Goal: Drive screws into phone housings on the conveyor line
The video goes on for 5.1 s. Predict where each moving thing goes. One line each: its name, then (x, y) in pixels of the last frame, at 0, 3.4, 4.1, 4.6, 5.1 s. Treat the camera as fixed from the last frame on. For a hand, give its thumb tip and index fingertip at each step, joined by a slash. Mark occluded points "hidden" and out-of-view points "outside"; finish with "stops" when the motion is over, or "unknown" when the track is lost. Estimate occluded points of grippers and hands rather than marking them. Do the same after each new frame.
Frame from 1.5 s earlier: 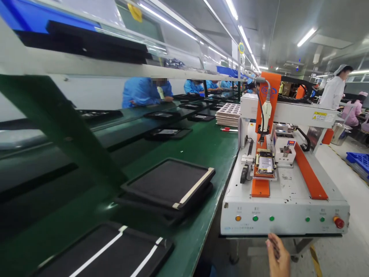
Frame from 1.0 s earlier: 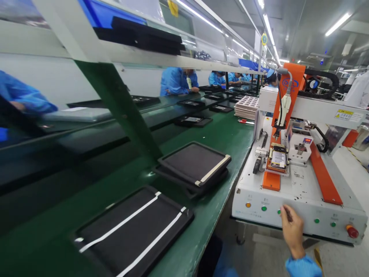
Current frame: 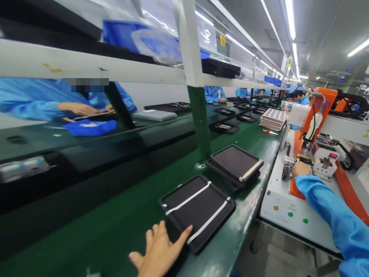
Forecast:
open phone housing with exposed battery: (308, 164) (308, 164) (308, 164) (305, 168) (279, 169)
right hand: (292, 168)/(295, 168) (302, 222)/(308, 227) (304, 217)/(309, 220) (298, 175)/(299, 175) (288, 180)/(290, 176)

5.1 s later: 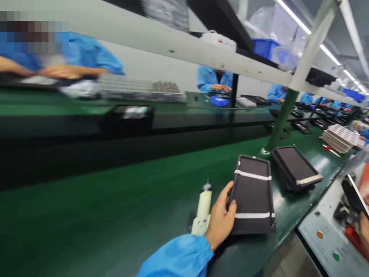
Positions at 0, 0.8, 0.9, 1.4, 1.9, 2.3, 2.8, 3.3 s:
white electric screwdriver: (202, 212) (202, 212) (202, 212) (206, 231) (208, 208) (175, 206) (182, 213) (189, 220)
black tray with two white stripes: hidden (137, 263) (159, 243) stops
open phone housing with exposed battery: (356, 197) (136, 251) (161, 232) stops
right hand: (360, 216)/(360, 212) outside/(127, 260) (148, 239)/(153, 228) (206, 215)/(198, 215) (210, 201)/(219, 175) (140, 229)/(165, 209) unknown

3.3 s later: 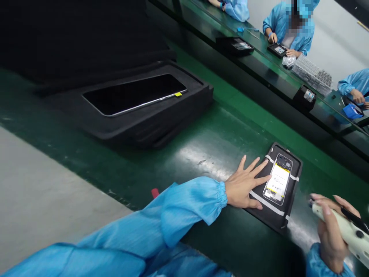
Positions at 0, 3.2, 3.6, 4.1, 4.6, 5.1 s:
white electric screwdriver: (347, 230) (321, 194) (344, 232) outside (347, 201) (339, 197)
left hand: (259, 212)/(272, 176) outside outside (292, 170)/(294, 166) (287, 201)/(294, 187) (286, 200)/(293, 186)
right hand: (321, 206)/(332, 198) (317, 193)/(318, 189) (337, 209)/(336, 208) (348, 227)/(355, 217) (312, 184)/(318, 182) (304, 181)/(311, 181)

